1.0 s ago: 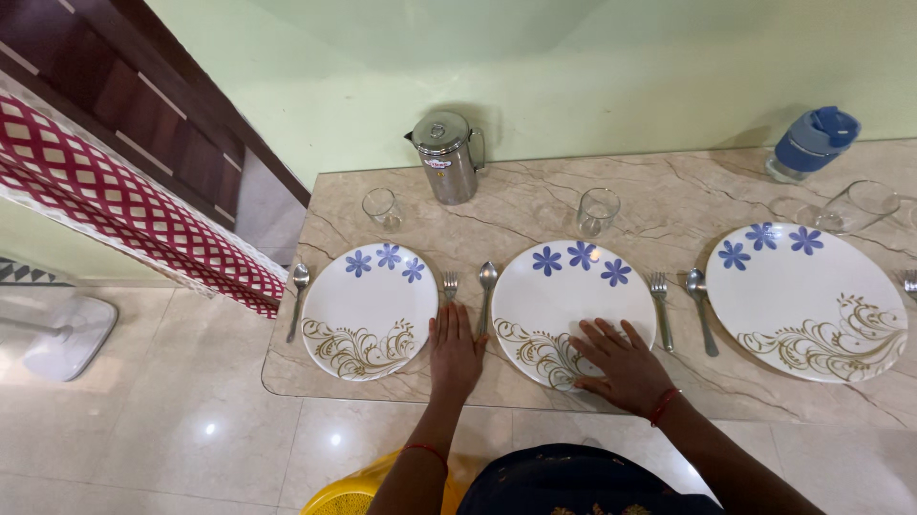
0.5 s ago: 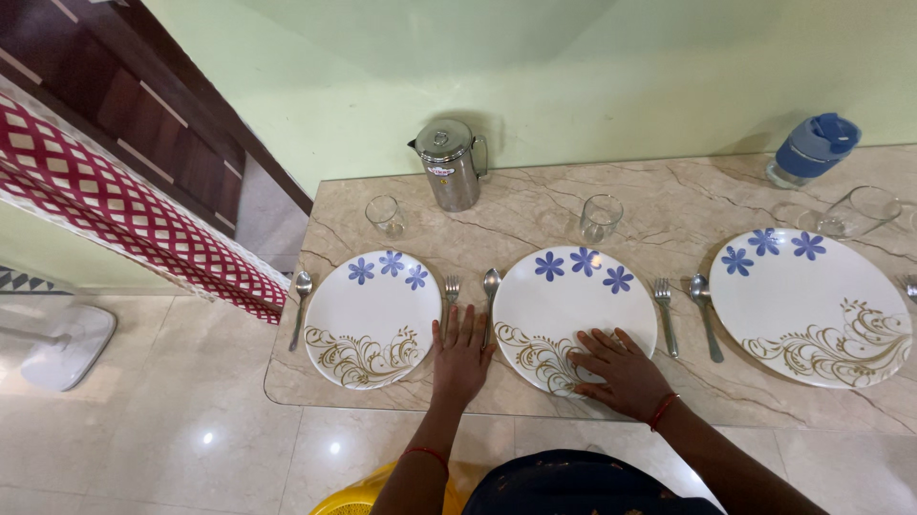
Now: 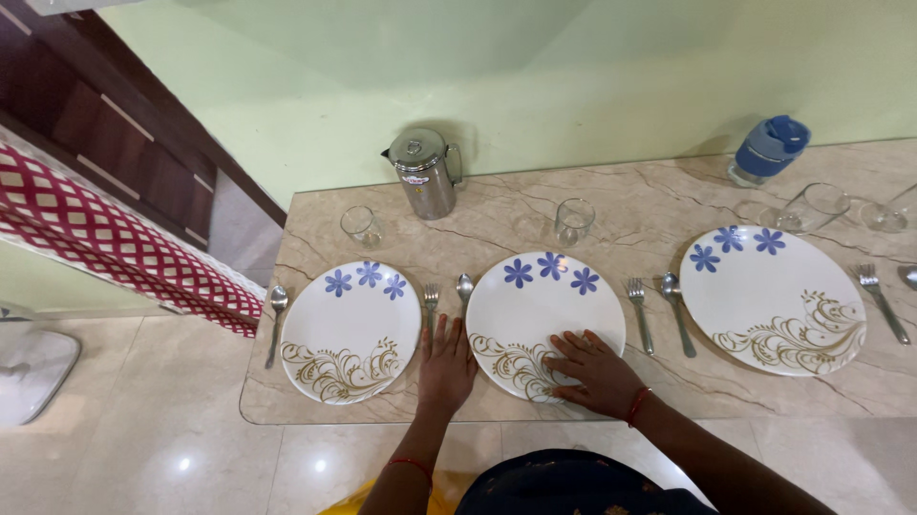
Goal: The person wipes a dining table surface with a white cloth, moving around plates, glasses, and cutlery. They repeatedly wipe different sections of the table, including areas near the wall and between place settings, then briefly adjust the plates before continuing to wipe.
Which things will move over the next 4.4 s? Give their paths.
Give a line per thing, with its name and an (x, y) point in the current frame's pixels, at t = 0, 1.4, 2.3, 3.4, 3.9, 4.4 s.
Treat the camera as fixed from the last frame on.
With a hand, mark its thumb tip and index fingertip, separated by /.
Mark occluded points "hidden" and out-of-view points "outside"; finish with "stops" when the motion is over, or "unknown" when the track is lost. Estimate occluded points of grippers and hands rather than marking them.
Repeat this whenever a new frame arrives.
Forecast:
left hand: (474, 353)/(463, 322) (471, 354)/(461, 324) (473, 353)/(463, 323) (469, 352)/(455, 321) (468, 353)/(450, 321) (463, 353)/(444, 322)
right hand: (555, 393)/(547, 360) (612, 355)/(630, 312) (616, 355)/(632, 315) (633, 342)/(655, 312) (633, 348)/(654, 314) (705, 355)/(731, 333)

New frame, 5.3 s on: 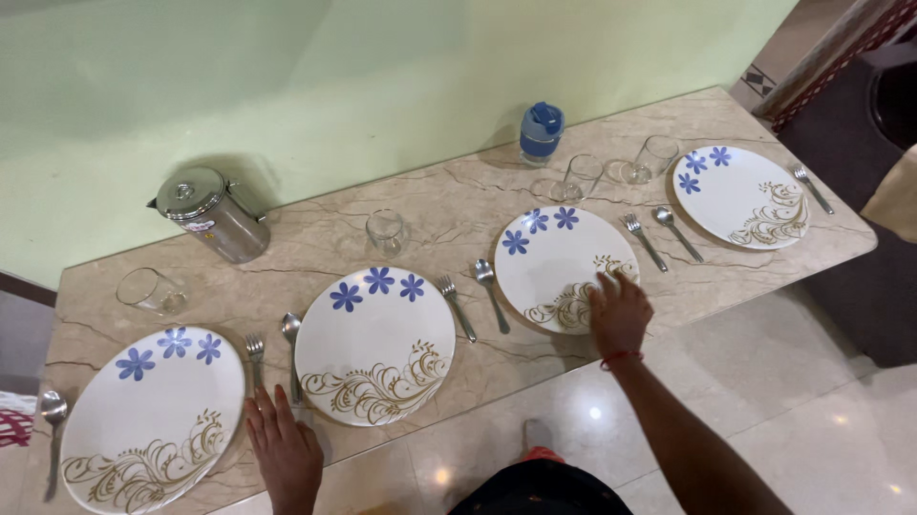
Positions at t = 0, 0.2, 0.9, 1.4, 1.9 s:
steel fork: (646, 243) (644, 234) (630, 242) stops
left hand: (300, 418)/(277, 384) (374, 393)/(354, 360) (535, 334)/(518, 297) (531, 335)/(512, 297) (529, 335)/(509, 298)
right hand: (591, 292)/(601, 274) (658, 254)/(661, 242) (634, 248)/(633, 244) (677, 237)/(675, 234) (711, 228)/(717, 218)

